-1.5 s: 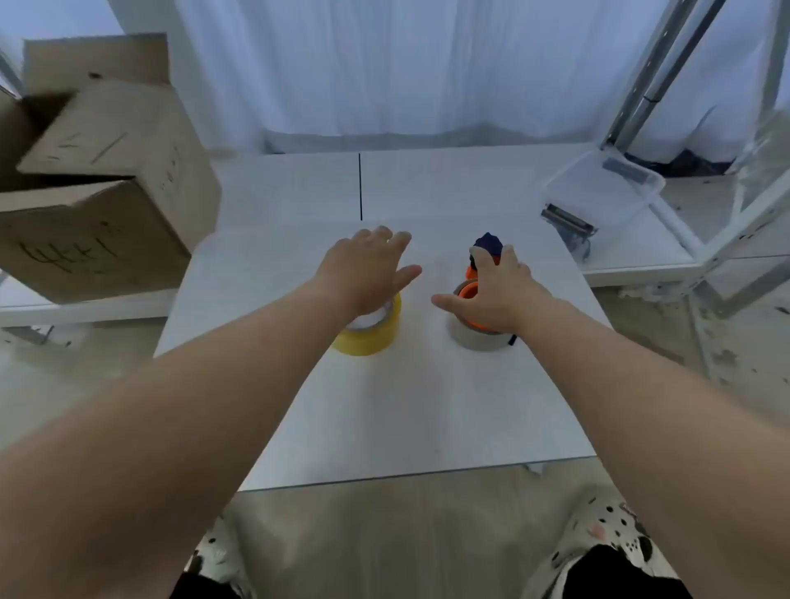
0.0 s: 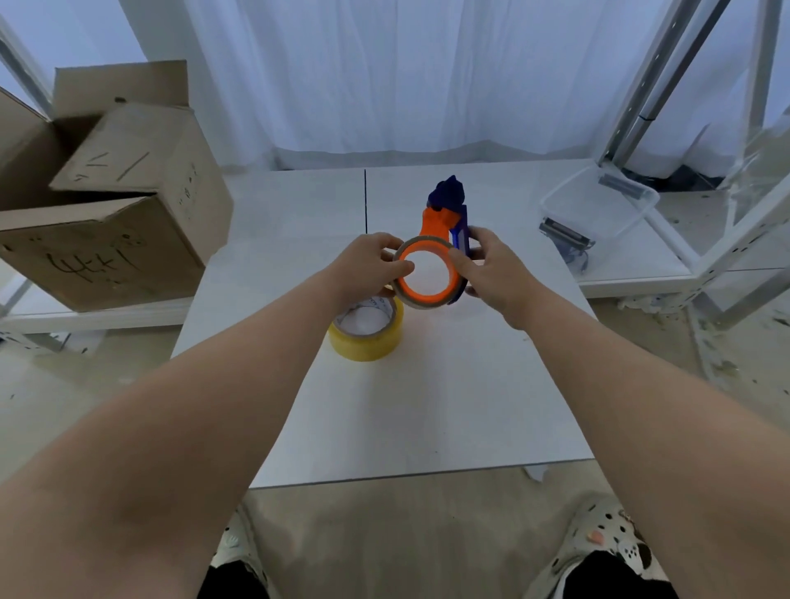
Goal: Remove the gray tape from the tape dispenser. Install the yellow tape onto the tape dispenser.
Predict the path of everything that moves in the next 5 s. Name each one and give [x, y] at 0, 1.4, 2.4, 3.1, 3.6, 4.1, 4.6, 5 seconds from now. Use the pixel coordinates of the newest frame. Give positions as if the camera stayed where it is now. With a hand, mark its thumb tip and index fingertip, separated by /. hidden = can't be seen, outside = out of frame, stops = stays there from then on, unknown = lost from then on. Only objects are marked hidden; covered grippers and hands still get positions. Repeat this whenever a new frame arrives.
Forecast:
orange and blue tape dispenser: [441, 232] [447, 230] [467, 240] [493, 255] [512, 263] [498, 284] [454, 236] [427, 250]
gray tape roll: [427, 273] [412, 259] [427, 269] [404, 237] [418, 250] [434, 274] [416, 289] [416, 289]
left hand: [412, 263]/[406, 247] [391, 236]/[395, 220] [423, 313]/[430, 224] [410, 279]/[393, 204] [434, 273]/[399, 220] [449, 297]/[409, 255] [423, 274]/[410, 259] [374, 269]/[386, 246]
right hand: [447, 248]/[455, 230] [451, 242]/[464, 230] [456, 253]/[470, 245] [486, 235]/[507, 237] [506, 238]/[535, 239] [477, 276]/[498, 266] [435, 240]/[448, 225] [415, 279]/[423, 258]

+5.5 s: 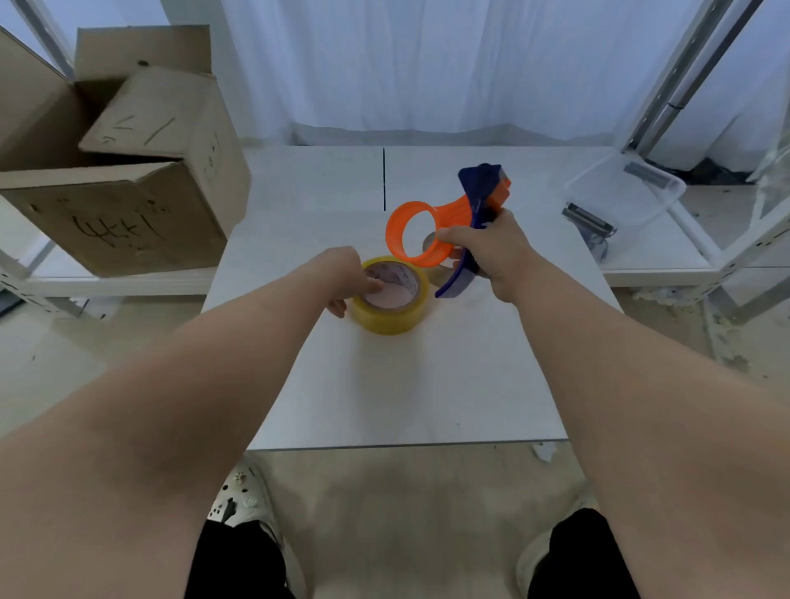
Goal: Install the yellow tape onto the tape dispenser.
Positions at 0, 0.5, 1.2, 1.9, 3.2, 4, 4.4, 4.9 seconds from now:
orange and blue tape dispenser: [459, 219] [477, 200] [484, 181] [467, 187] [482, 166] [479, 163] [453, 192] [456, 156]
yellow tape roll: [390, 294] [373, 243] [408, 218] [402, 228] [434, 206] [430, 208] [418, 244] [417, 208]
left hand: [382, 284]/[352, 277] [358, 204]/[347, 204] [393, 177]/[385, 163] [394, 185]/[386, 171] [418, 180]/[399, 161] [419, 177]/[402, 166] [426, 161]/[416, 202] [417, 165]/[407, 159]
right hand: [435, 236]/[454, 220] [454, 214]/[482, 192] [463, 190]/[487, 168] [445, 200]/[484, 166] [464, 186]/[514, 152] [461, 185]/[494, 159] [442, 223]/[468, 160] [457, 175]/[456, 185]

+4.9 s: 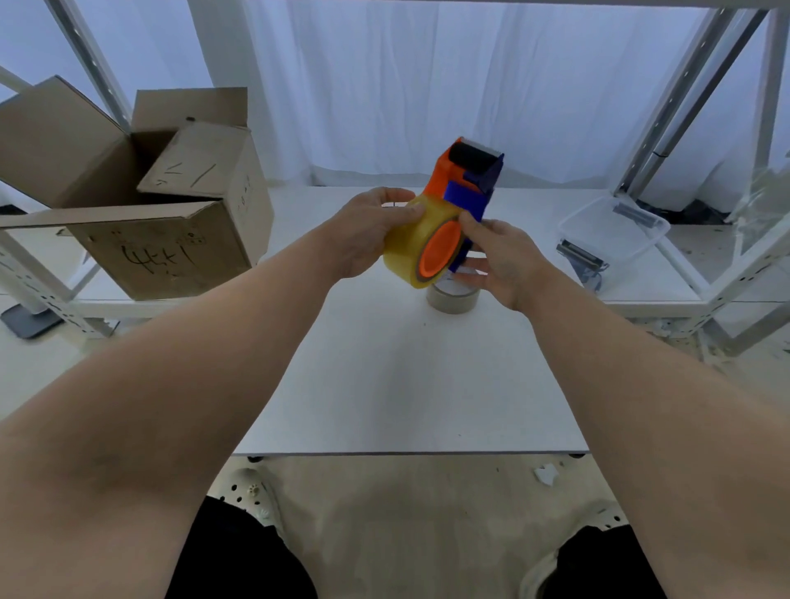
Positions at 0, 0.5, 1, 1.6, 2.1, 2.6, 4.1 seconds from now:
orange and blue tape dispenser: [457, 200] [461, 201] [450, 200] [483, 219] [471, 204] [440, 201] [452, 206]
yellow tape roll: [423, 242] [428, 248] [420, 251] [443, 234] [430, 233] [415, 251] [420, 248]
left hand: [424, 207]/[416, 202] [436, 206]/[431, 209] [425, 206]/[423, 207] [422, 198]/[442, 184] [417, 193]/[426, 185] [422, 186]/[416, 203] [427, 202]/[425, 203]
right hand: [457, 216]/[457, 224] [449, 205]/[454, 214] [455, 188]/[451, 217] [498, 188]/[466, 232] [460, 192]/[457, 220] [448, 187]/[444, 215] [469, 178]/[448, 214]

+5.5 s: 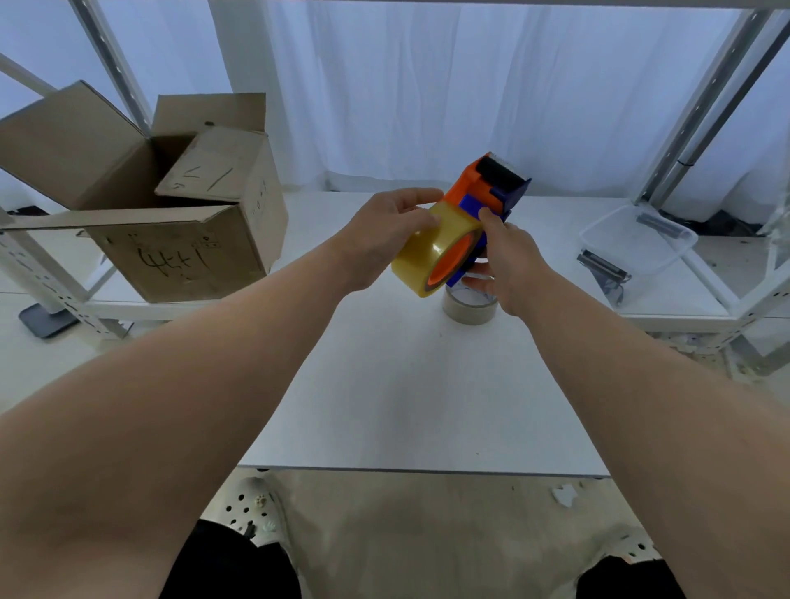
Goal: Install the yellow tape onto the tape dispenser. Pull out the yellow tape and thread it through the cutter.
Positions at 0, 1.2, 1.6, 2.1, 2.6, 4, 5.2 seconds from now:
orange and blue tape dispenser: [476, 207] [481, 213] [483, 204] [484, 203] [483, 204] [451, 238] [452, 247]
yellow tape roll: [437, 249] [445, 251] [443, 249] [444, 250] [446, 239] [421, 234] [423, 249]
left hand: [443, 221]/[447, 199] [439, 216]/[446, 202] [442, 209]/[444, 204] [442, 206]/[443, 199] [465, 202]/[455, 189] [449, 251]/[433, 204] [454, 245]/[441, 206]
right hand: [479, 212]/[470, 222] [493, 186]/[470, 223] [473, 199]/[474, 212] [488, 210]/[484, 228] [469, 196]/[471, 217] [444, 235]/[446, 235] [466, 229]/[453, 223]

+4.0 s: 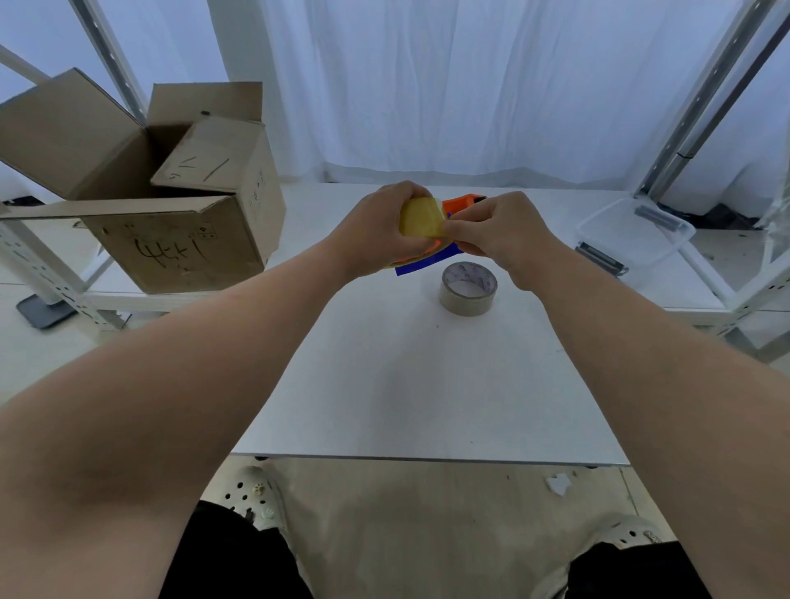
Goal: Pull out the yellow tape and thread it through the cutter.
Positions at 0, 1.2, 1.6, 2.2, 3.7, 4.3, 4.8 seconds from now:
orange and blue tape dispenser: [447, 228] [448, 238] [445, 249] [448, 253] [435, 263] [443, 268] [441, 265]
yellow tape roll: [417, 225] [419, 240] [418, 246] [423, 242] [410, 247] stops
left hand: [444, 242]/[429, 195] [449, 236]/[437, 197] [451, 245]/[438, 204] [447, 250]/[441, 206] [433, 257]/[431, 214] [439, 261]/[438, 217] [440, 259]/[437, 215]
right hand: [440, 225]/[442, 226] [462, 220]/[449, 214] [441, 226]/[440, 222] [462, 235]/[448, 235] [437, 248]/[433, 247] [459, 244]/[447, 243] [456, 238]/[448, 246]

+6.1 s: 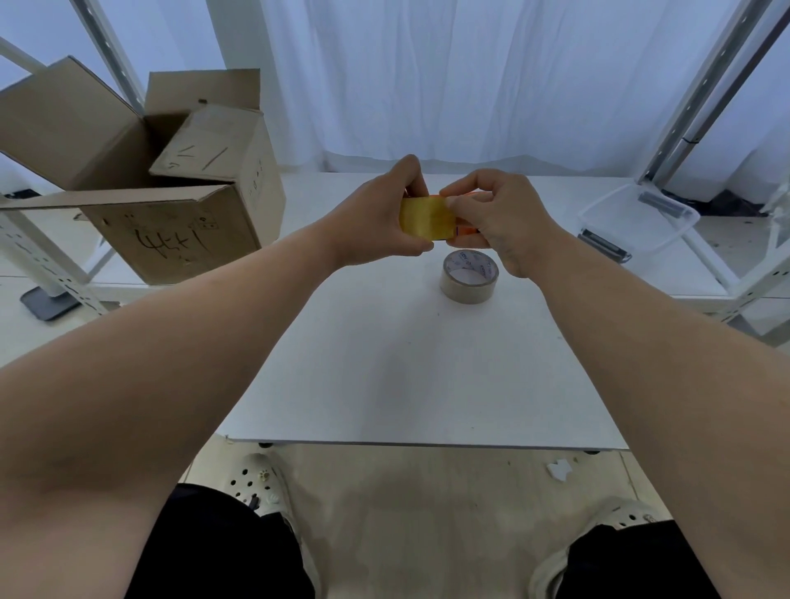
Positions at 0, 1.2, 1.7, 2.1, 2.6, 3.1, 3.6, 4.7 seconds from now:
orange and blue tape dispenser: [462, 228] [461, 233] [460, 231] [455, 232] [453, 233] [443, 238] [438, 240] [424, 236]
yellow tape roll: [423, 219] [426, 223] [425, 219] [421, 217] [420, 218] [418, 215] [413, 215] [407, 211]
left hand: [435, 246]/[420, 200] [434, 251]/[425, 204] [434, 247]/[423, 200] [432, 245]/[418, 197] [438, 244]/[420, 195] [443, 237]/[419, 191] [434, 236]/[415, 187] [427, 225]/[402, 179]
right hand: [445, 200]/[442, 198] [451, 209]/[443, 203] [455, 212]/[443, 199] [441, 203]/[440, 194] [442, 210]/[440, 196] [436, 202]/[441, 193] [442, 208]/[440, 191] [447, 217]/[445, 192]

